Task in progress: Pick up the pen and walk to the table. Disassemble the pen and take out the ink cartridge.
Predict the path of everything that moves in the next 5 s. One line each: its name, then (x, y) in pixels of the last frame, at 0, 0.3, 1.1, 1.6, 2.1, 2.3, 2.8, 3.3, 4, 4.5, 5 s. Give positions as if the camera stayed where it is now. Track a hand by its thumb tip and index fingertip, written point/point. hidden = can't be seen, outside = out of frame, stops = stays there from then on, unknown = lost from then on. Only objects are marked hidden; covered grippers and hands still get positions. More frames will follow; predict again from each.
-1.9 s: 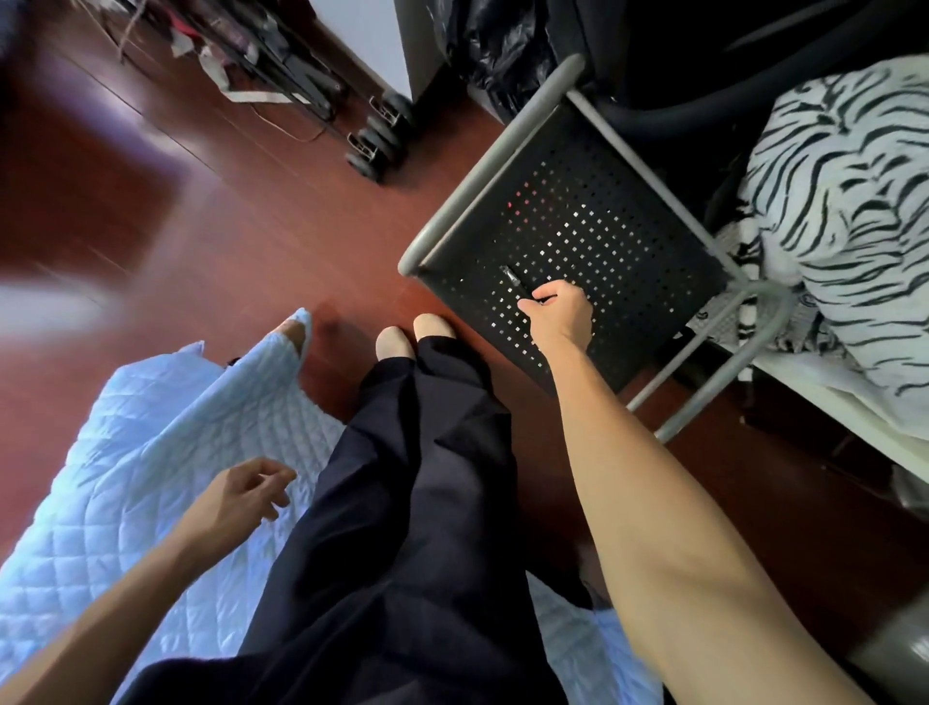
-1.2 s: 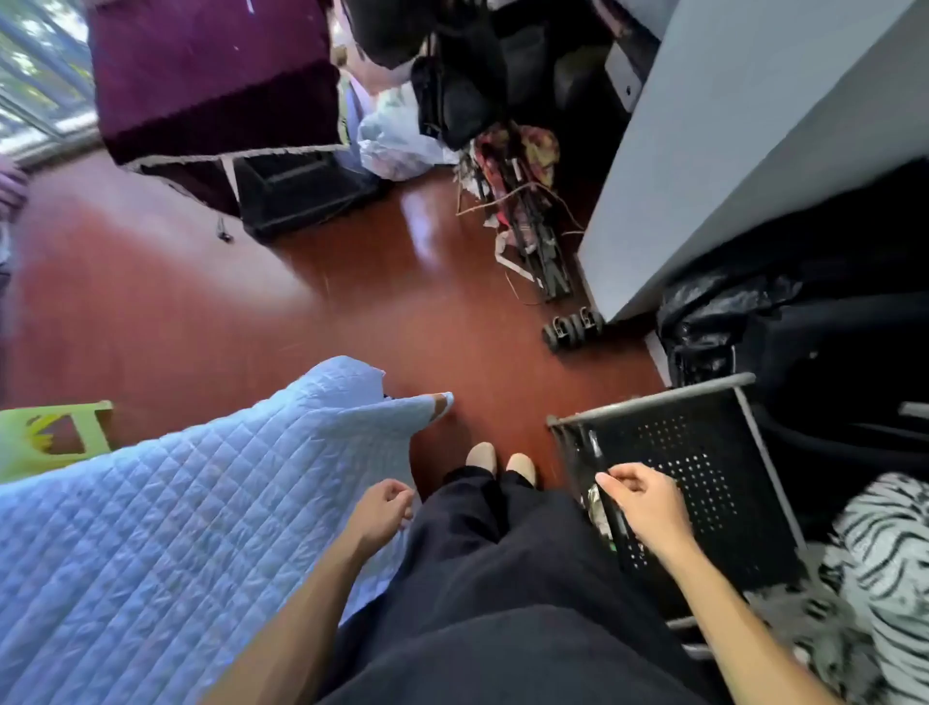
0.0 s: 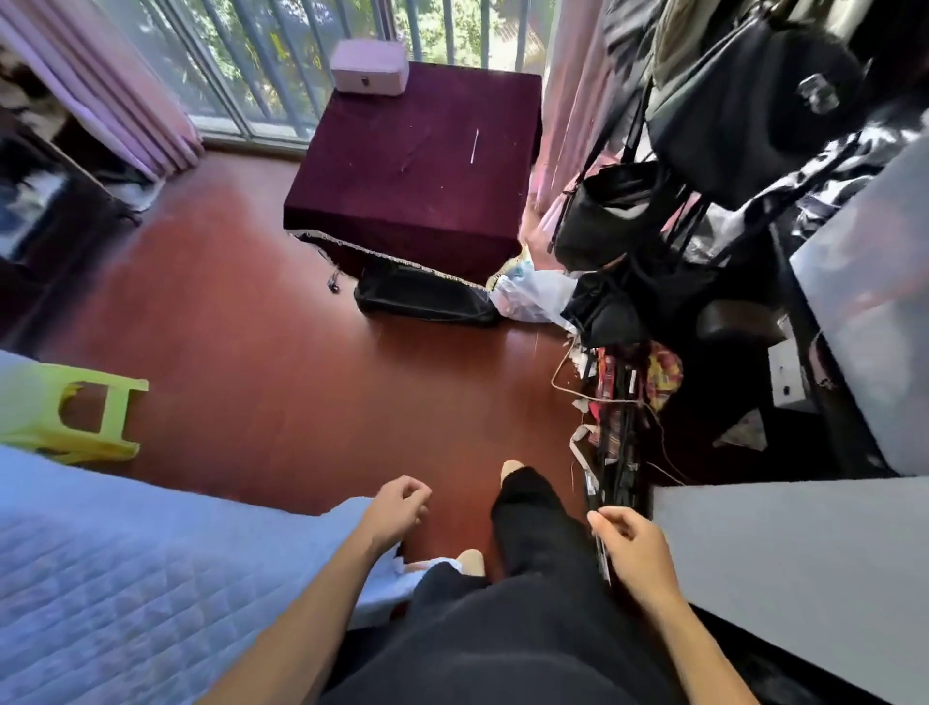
pen barrel with black grip: (599, 535) (568, 407) (451, 233) (440, 168) (412, 138) (394, 129) (371, 129) (382, 152) (391, 164) stops
clear pen cap with clip: (591, 490) (553, 373) (435, 202) (431, 140) (409, 112) (393, 104) (384, 106) (391, 137) (398, 153) stops
left hand: (421, 496)/(428, 503) (387, 496)/(393, 501) (291, 304)/(295, 305) (297, 234)/(300, 235) (296, 182)/(296, 180) (323, 149)/(324, 152) (378, 114)/(381, 119) (387, 147)/(389, 150) (395, 161)/(398, 166) (398, 158)/(405, 166) (396, 160)/(405, 165)
right hand: (591, 519)/(591, 519) (562, 406)/(563, 409) (447, 232)/(444, 233) (437, 167)/(434, 166) (410, 136)/(407, 136) (393, 127)/(391, 127) (375, 134)/(374, 129) (400, 142)/(397, 138) (402, 161)/(402, 163) (403, 159)/(402, 165) (401, 153)/(399, 163)

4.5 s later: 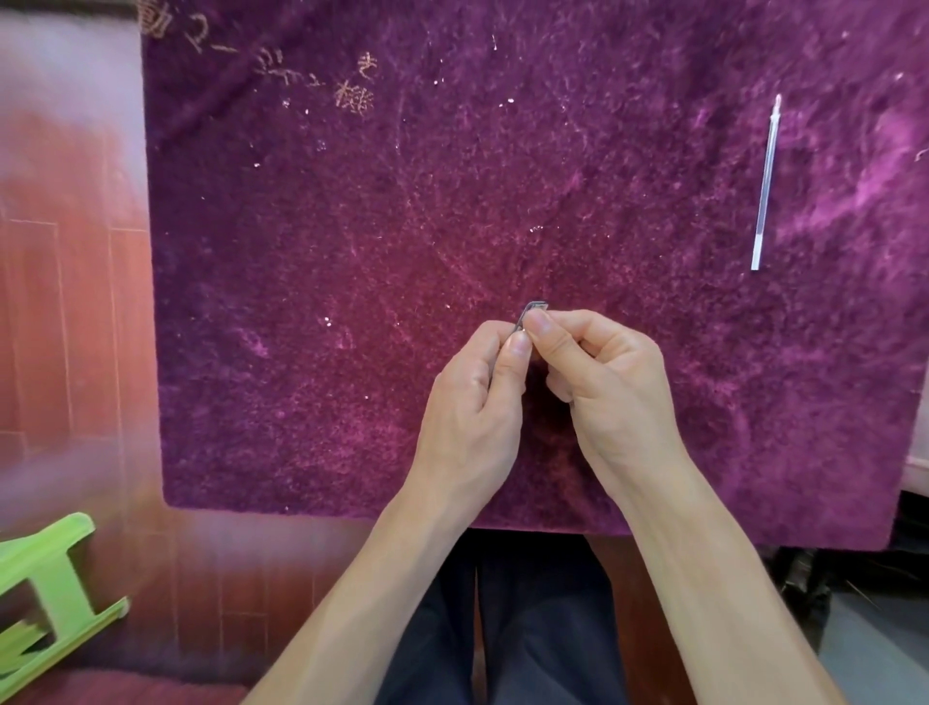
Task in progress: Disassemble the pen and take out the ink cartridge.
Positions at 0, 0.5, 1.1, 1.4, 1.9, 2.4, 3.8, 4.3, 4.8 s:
pen barrel with black grip: (502, 363) (491, 369) (446, 344) (419, 335) (420, 336) (418, 336) (501, 387) (497, 373) (508, 371)
clear pen cap with clip: (531, 313) (524, 315) (499, 245) (468, 169) (457, 116) (461, 118) stops
small metal pen tip cone: hidden hidden (460, 296) (430, 288) (427, 287) (427, 288) (535, 348) (528, 331) (540, 331)
left hand: (518, 332)/(544, 354) (510, 337)/(542, 341) (460, 306)/(488, 324) (428, 303)/(460, 317) (424, 300)/(457, 312) (426, 302)/(457, 316) (521, 367)/(542, 372) (502, 353)/(536, 358) (510, 351)/(543, 360)
right hand: (535, 322)/(524, 329) (533, 322)/(517, 333) (505, 237)/(496, 249) (475, 156)/(471, 166) (454, 83)/(460, 85) (465, 68)/(471, 60) (544, 334)/(537, 346) (536, 316)/(528, 329) (547, 310)/(535, 324)

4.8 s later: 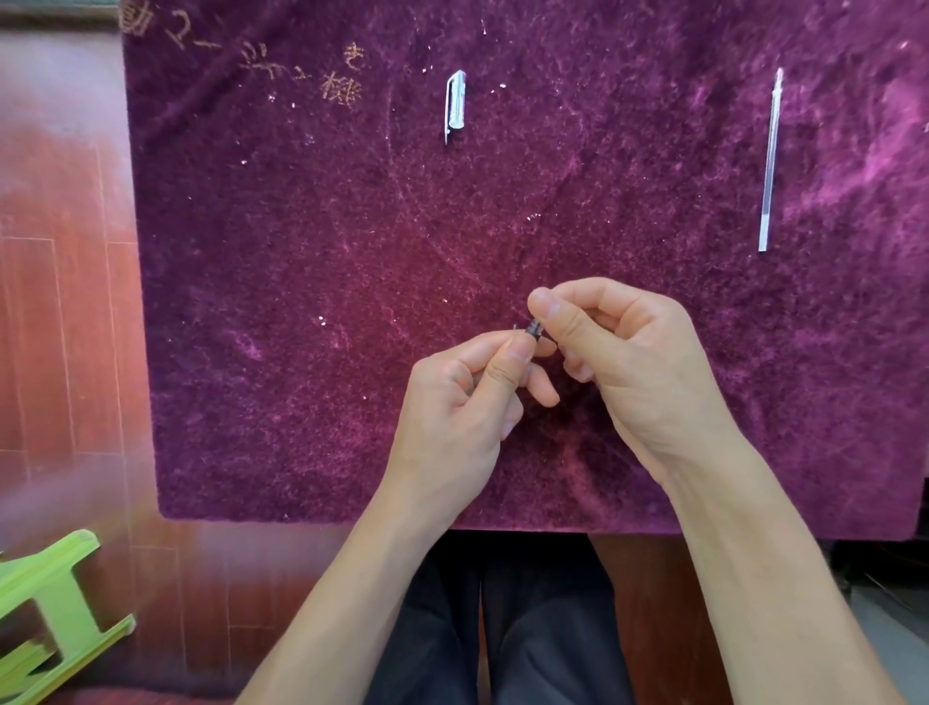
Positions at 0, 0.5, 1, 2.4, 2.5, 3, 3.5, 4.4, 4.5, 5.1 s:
pen barrel with black grip: (508, 363) (511, 369) (509, 367) (463, 268) (464, 264) (463, 270) (479, 295) (538, 384) (545, 389) (583, 372)
small metal pen tip cone: (540, 320) (537, 315) (532, 314) (486, 104) stops
thin ink cartridge: hidden hidden hidden (472, 202) (473, 200) (472, 204) (487, 227) (559, 323) (570, 327) (682, 255)
left hand: (509, 343)/(544, 351) (510, 338)/(550, 353) (508, 334)/(547, 349) (450, 237)/(499, 249) (451, 234)/(500, 245) (449, 240)/(499, 252) (465, 263)/(512, 277) (531, 353)/(574, 371) (538, 357)/(577, 371) (583, 339)/(621, 355)
right hand: (547, 297)/(535, 313) (548, 294)/(537, 303) (546, 295)/(531, 301) (499, 106)/(495, 105) (499, 109)/(496, 110) (493, 114)/(496, 95) (536, 183)/(517, 183) (572, 328)/(560, 328) (584, 323)/(572, 327) (716, 196)/(701, 201)

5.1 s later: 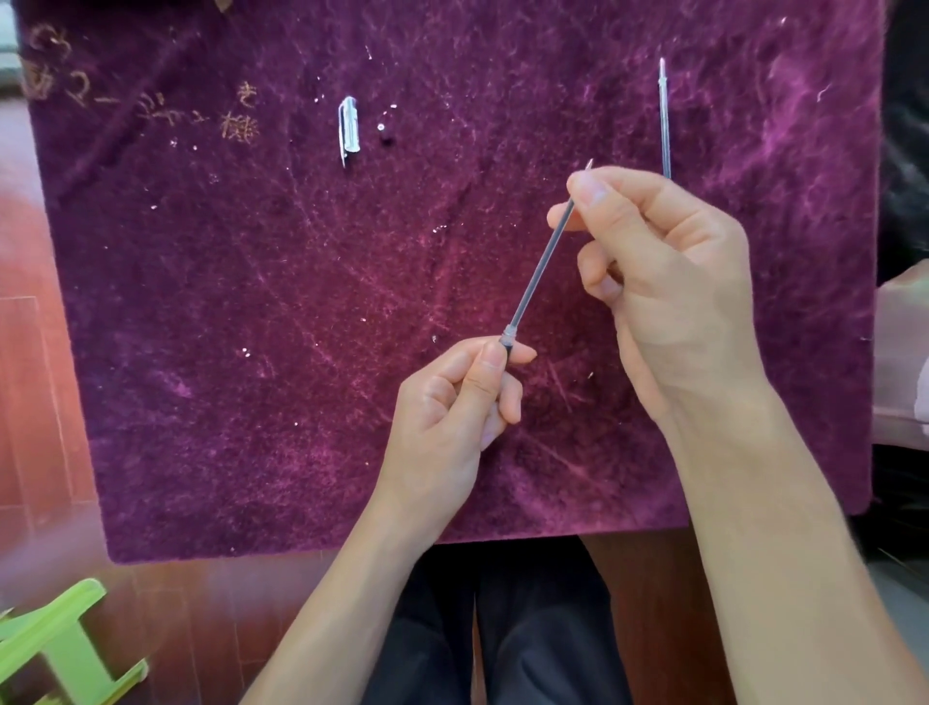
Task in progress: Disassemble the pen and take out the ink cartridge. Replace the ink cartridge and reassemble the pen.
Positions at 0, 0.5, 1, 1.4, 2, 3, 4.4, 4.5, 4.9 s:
pen barrel with black grip: (492, 378) (532, 323) (539, 281) (517, 276) (506, 291) (371, 357) (388, 382) (382, 379) (366, 363)
thin ink cartridge: (549, 254) (706, 157) (733, 143) (710, 149) stops
thin ink cartridge: (665, 128) (665, 128) (665, 128) (665, 128) (665, 152) (442, 237) (407, 272) (399, 284) (378, 292)
left hand: (487, 345)/(530, 357) (529, 276)/(569, 289) (544, 228)/(577, 242) (520, 225)/(557, 235) (508, 242)/(544, 248) (367, 330)/(406, 325) (383, 356)/(419, 346) (379, 351)/(417, 345) (359, 333)/(398, 324)
right hand: (587, 192)/(574, 199) (746, 72)/(729, 90) (729, 52)/(722, 63) (708, 29)/(704, 43) (655, 53)/(666, 75) (482, 155)/(463, 192) (421, 204)/(412, 218) (413, 218)/(403, 231) (388, 270)/(376, 277)

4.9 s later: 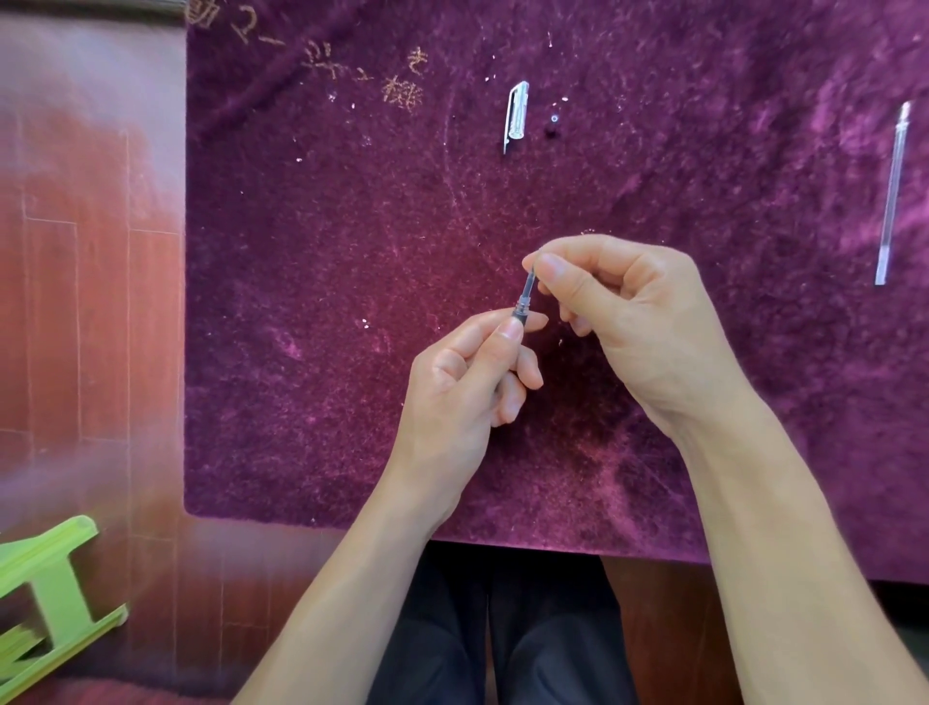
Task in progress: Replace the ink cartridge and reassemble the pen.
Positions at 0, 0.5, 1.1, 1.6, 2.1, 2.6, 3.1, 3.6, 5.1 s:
pen barrel with black grip: (505, 356) (501, 315) (501, 262) (508, 281) (528, 332) (532, 374) (534, 381) (542, 383) (537, 354)
small metal pen tip cone: (553, 119) (553, 119) (553, 119) (544, 164) (558, 233) (555, 305) (554, 313) (562, 315) (556, 286)
thin ink cartridge: (528, 286) (522, 253) (519, 196) (526, 212) (549, 260) hidden hidden hidden hidden
left hand: (507, 325)/(543, 322) (504, 285)/(540, 283) (503, 230)/(537, 227) (507, 248)/(543, 247) (528, 300)/(567, 299) (531, 341)/(571, 341) (528, 348)/(570, 345) (539, 349)/(579, 352) (530, 322)/(574, 330)
right hand: (547, 266)/(531, 270) (538, 249)/(518, 249) (550, 124)/(554, 113) (562, 158)/(558, 145) (577, 236)/(565, 214) (569, 310)/(561, 264) (567, 317)/(546, 319) (579, 310)/(548, 312) (561, 285)/(544, 288)

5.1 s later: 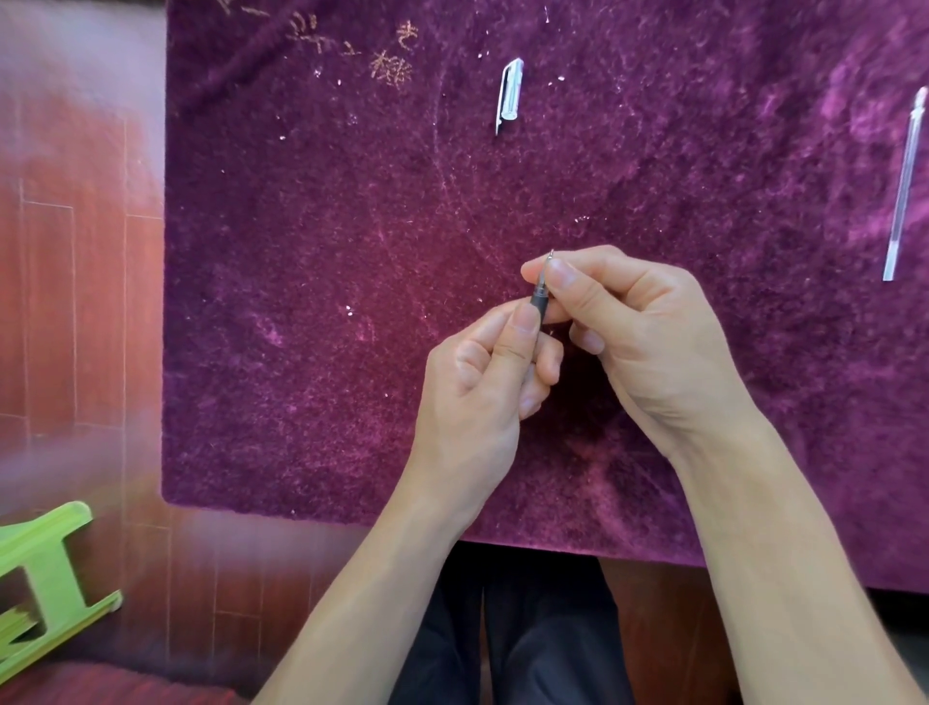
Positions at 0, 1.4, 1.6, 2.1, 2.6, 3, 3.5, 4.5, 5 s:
pen barrel with black grip: (525, 345) (445, 297) (465, 298) (529, 350) (540, 394) (548, 395) (548, 384) (584, 404) (560, 296)
clear pen cap with clip: (509, 93) (509, 84) (532, 118) (587, 230) (589, 292) (584, 310) (588, 302) (591, 310) (572, 212)
small metal pen tip cone: (546, 273) (454, 206) (479, 211) (559, 270) hidden hidden hidden hidden hidden
left hand: (518, 311)/(564, 321) (447, 268)/(463, 244) (469, 274)/(484, 250) (531, 329)/(558, 318) (541, 376)/(566, 356) (549, 377)/(559, 357) (548, 367)/(556, 362) (606, 388)/(585, 383) (580, 279)/(559, 273)
right hand: (552, 273)/(534, 275) (482, 63)/(523, 53) (529, 90)/(540, 82) (605, 223)/(599, 202) (606, 292)/(607, 262) (601, 313)/(599, 280) (601, 310)/(605, 276) (607, 315)/(607, 284) (625, 282)/(615, 272)

